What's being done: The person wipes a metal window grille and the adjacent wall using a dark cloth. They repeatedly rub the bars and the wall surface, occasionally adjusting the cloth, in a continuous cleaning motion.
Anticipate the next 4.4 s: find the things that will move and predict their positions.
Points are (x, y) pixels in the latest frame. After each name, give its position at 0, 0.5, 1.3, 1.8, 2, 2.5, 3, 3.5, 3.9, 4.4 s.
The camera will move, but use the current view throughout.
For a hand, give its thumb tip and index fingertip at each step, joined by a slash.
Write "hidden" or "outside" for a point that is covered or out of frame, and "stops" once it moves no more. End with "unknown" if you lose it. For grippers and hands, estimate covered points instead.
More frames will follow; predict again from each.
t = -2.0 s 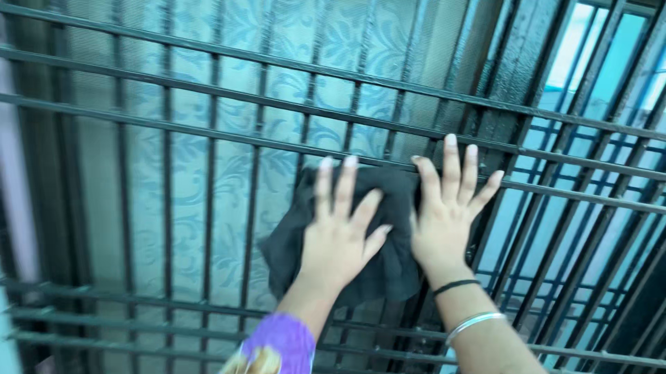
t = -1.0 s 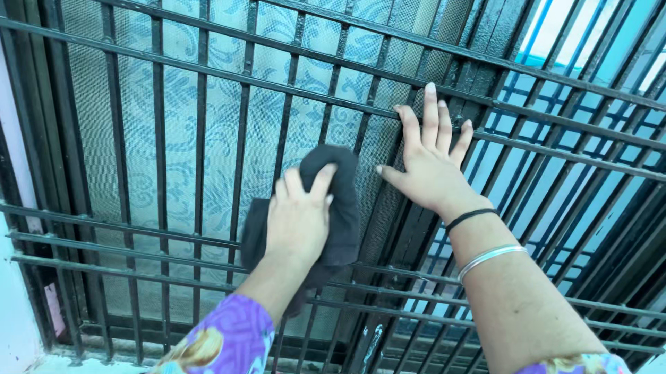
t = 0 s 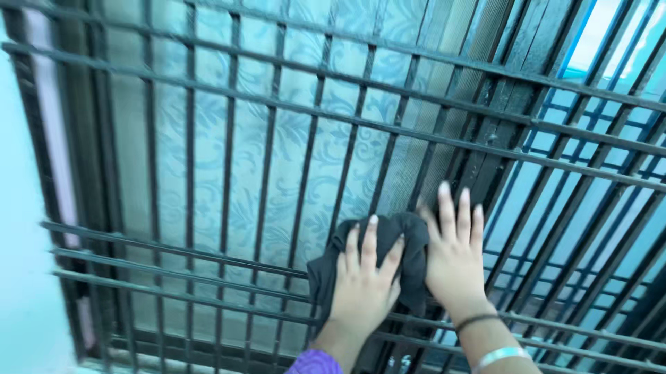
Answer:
dark cloth: (369, 265) (400, 170) (371, 267) (378, 249) (365, 178) (216, 165) outside (72, 196) (59, 238) (127, 285)
left hand: (396, 275)/(405, 232) (449, 176)/(459, 123) (410, 294)/(414, 274) (343, 256)/(376, 191) (176, 138)/(198, 93) outside outside outside outside outside
right hand: (429, 241)/(426, 203) (428, 191)/(454, 151) (397, 279)/(417, 259) (329, 247)/(352, 215) (335, 184)/(374, 156) (169, 170)/(168, 136) outside (26, 203)/(10, 176) (0, 271)/outside (129, 315)/(99, 291)

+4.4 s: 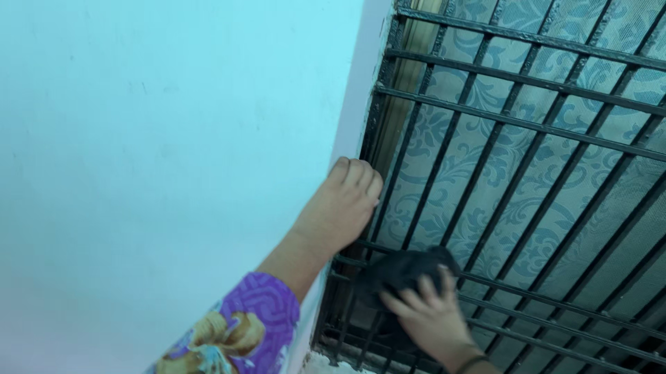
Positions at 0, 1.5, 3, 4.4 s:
dark cloth: (404, 289) (457, 314) outside outside
left hand: (373, 201)/(368, 172) (349, 229)/(348, 224) (452, 266)/(442, 264) (465, 256)/(448, 261)
right hand: (406, 315)/(385, 291) (415, 337)/(395, 312) outside/(608, 357) outside/(626, 367)

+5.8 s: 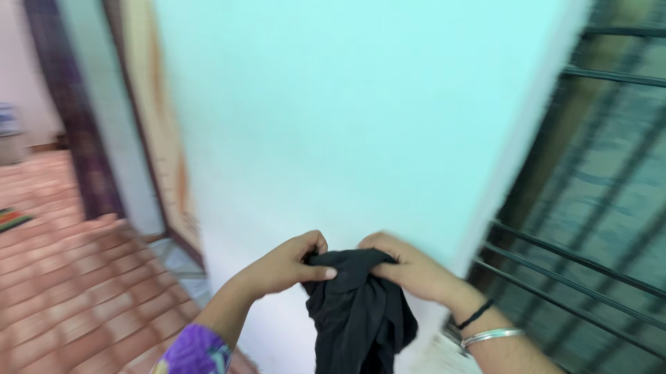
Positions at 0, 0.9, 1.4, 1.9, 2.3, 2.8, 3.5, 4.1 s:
dark cloth: (357, 309) (298, 277) (445, 318) outside outside outside outside outside
left hand: (337, 268)/(326, 255) (290, 247)/(281, 245) (448, 264)/(438, 271) outside outside outside outside outside
right hand: (374, 268)/(358, 257) (348, 289)/(342, 274) outside/(514, 373) outside outside outside outside outside

